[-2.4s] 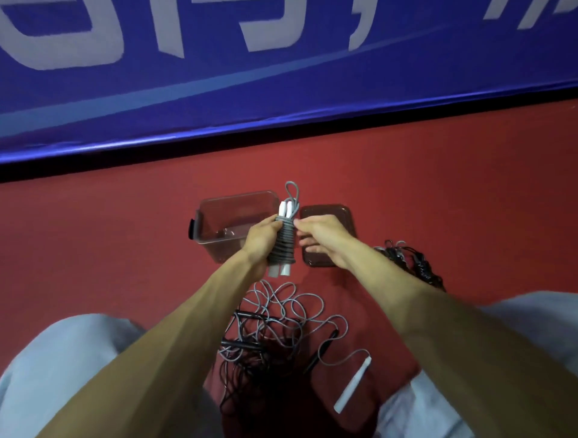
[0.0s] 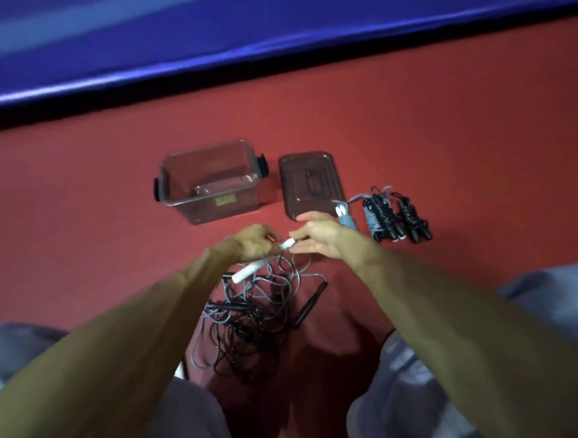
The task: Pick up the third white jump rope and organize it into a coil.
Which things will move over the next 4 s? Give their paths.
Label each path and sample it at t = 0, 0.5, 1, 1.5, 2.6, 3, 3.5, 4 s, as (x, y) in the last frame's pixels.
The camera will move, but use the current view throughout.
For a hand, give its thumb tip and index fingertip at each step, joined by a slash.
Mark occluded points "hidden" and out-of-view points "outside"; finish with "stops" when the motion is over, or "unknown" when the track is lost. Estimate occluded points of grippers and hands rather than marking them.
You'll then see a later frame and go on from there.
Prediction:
white jump rope with gray cord: (262, 263) (37, 229) outside (14, 262) hidden (45, 223) (84, 252) hidden
left hand: (279, 252)/(281, 248) (180, 179)/(178, 183) (119, 129)/(122, 131) (164, 184)/(150, 195) (55, 111)/(57, 113) (179, 167)/(175, 172) (198, 166)/(194, 178) (79, 105)/(85, 111)
right hand: (289, 239)/(288, 224) (189, 113)/(191, 146) (190, 206)/(195, 197) (237, 99)/(237, 94) (207, 209)/(195, 213) (247, 134)/(234, 112) (255, 87)/(250, 78) (222, 195)/(195, 187)

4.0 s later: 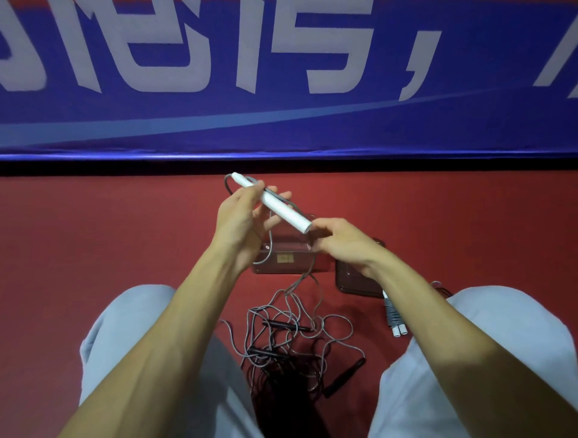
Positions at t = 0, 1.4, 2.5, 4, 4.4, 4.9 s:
white jump rope with gray cord: (274, 203) (277, 239) (281, 257) (272, 237) (308, 248) (297, 217)
left hand: (264, 182)/(267, 185) (292, 211)/(295, 220) (306, 237)/(307, 247) (289, 210)/(300, 216) (316, 226)/(324, 230) (286, 187)/(293, 190)
right hand: (313, 247)/(298, 238) (308, 228)/(295, 226) (349, 178)/(340, 169) (320, 204)/(313, 195) (357, 176)/(358, 164) (326, 222)/(316, 201)

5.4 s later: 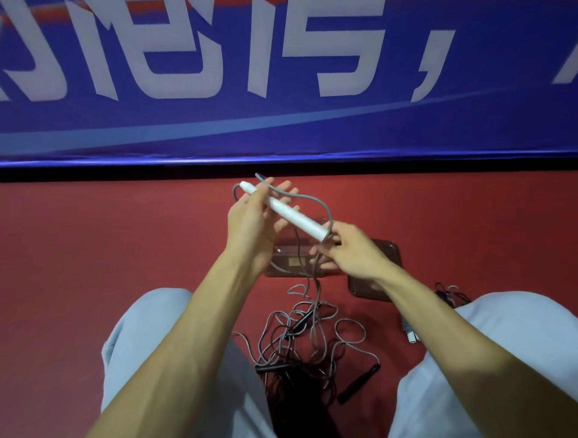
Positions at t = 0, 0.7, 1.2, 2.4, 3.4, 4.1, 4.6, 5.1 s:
white jump rope with gray cord: (285, 211) (319, 255) (300, 222) (304, 256) (292, 210) (310, 262) (322, 238) (296, 198)
left hand: (272, 185)/(278, 182) (333, 235)/(336, 244) (292, 194)/(294, 195) (324, 242)/(321, 253) (277, 184)/(284, 181) (327, 246)/(329, 252) (318, 208)/(326, 214) (273, 176)/(279, 176)
right hand: (320, 245)/(313, 241) (369, 185)/(373, 173) (336, 237)/(324, 225) (362, 186)/(365, 184) (306, 256)/(306, 252) (372, 183)/(371, 181) (368, 194)/(365, 192) (310, 268)/(300, 268)

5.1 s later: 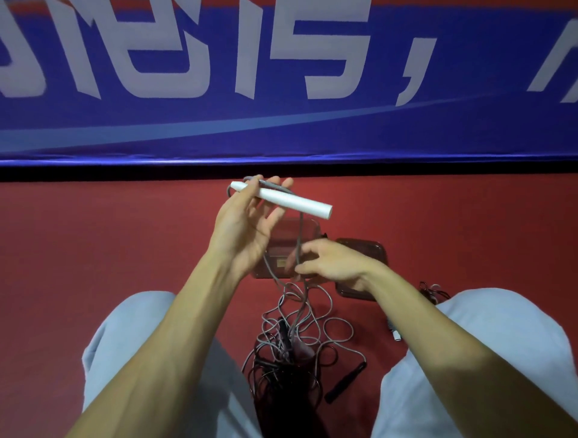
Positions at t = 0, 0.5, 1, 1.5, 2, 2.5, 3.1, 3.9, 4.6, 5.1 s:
white jump rope with gray cord: (283, 200) (291, 249) (315, 265) (291, 237) (294, 246) (298, 243) (308, 235) (265, 185) (220, 186) (313, 241)
left hand: (260, 178)/(266, 178) (297, 224)/(307, 220) (326, 243)/(331, 249) (284, 207)/(291, 211) (309, 242)/(296, 257) (315, 243)/(301, 244) (310, 250)/(308, 242) (278, 187)/(274, 215) (233, 180)/(239, 200) (309, 225)/(292, 258)
right hand: (297, 269)/(287, 269) (334, 211)/(330, 205) (349, 197)/(349, 193) (311, 243)/(303, 243) (322, 221)/(321, 217) (318, 208)/(316, 233) (328, 203)/(338, 221) (300, 232)/(307, 243) (302, 272)/(307, 279) (331, 208)/(333, 215)

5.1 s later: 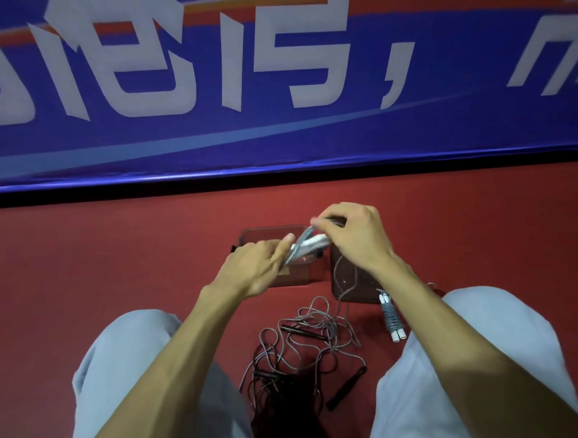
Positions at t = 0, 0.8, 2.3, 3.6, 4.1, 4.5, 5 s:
white jump rope with gray cord: (298, 250) (290, 226) (295, 273) (279, 206) (281, 244) (285, 269) (302, 270)
left hand: (292, 235)/(279, 268) (267, 229)/(289, 234) (287, 244)/(269, 269) (276, 223)/(269, 225) (275, 266)/(263, 255) (270, 286)/(266, 281) (290, 284)/(284, 281)
right hand: (313, 216)/(316, 223) (313, 227)/(310, 236) (298, 245)/(296, 258) (319, 275)/(321, 277) (300, 254)/(303, 260) (296, 253)/(302, 251) (303, 245)/(315, 257)

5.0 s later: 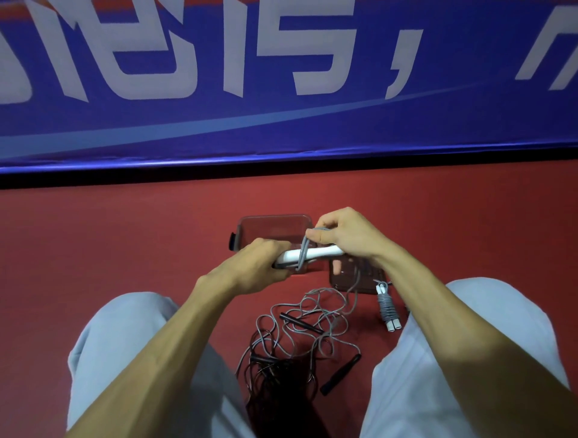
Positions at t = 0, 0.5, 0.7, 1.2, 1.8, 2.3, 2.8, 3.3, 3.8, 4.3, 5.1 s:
white jump rope with gray cord: (301, 256) (316, 241) (291, 210) (264, 209) (301, 255) (314, 250) (283, 209) (276, 207) (282, 240) (306, 257) (277, 206)
left hand: (288, 270)/(282, 267) (306, 255)/(294, 262) (286, 219)/(286, 190) (260, 212)/(266, 222) (290, 262)/(290, 264) (308, 268)/(309, 261) (283, 216)/(290, 189) (278, 213)/(276, 214) (280, 252)/(276, 242) (312, 270)/(297, 265) (275, 209)/(284, 202)
right hand: (302, 232)/(314, 244) (319, 217)/(321, 229) (313, 213)/(308, 227) (327, 262)/(326, 267) (300, 232)/(301, 233) (315, 211)/(323, 221) (304, 229)/(301, 232) (312, 265)/(317, 264) (319, 248)/(291, 252) (308, 235)/(313, 227) (309, 252)/(318, 255)

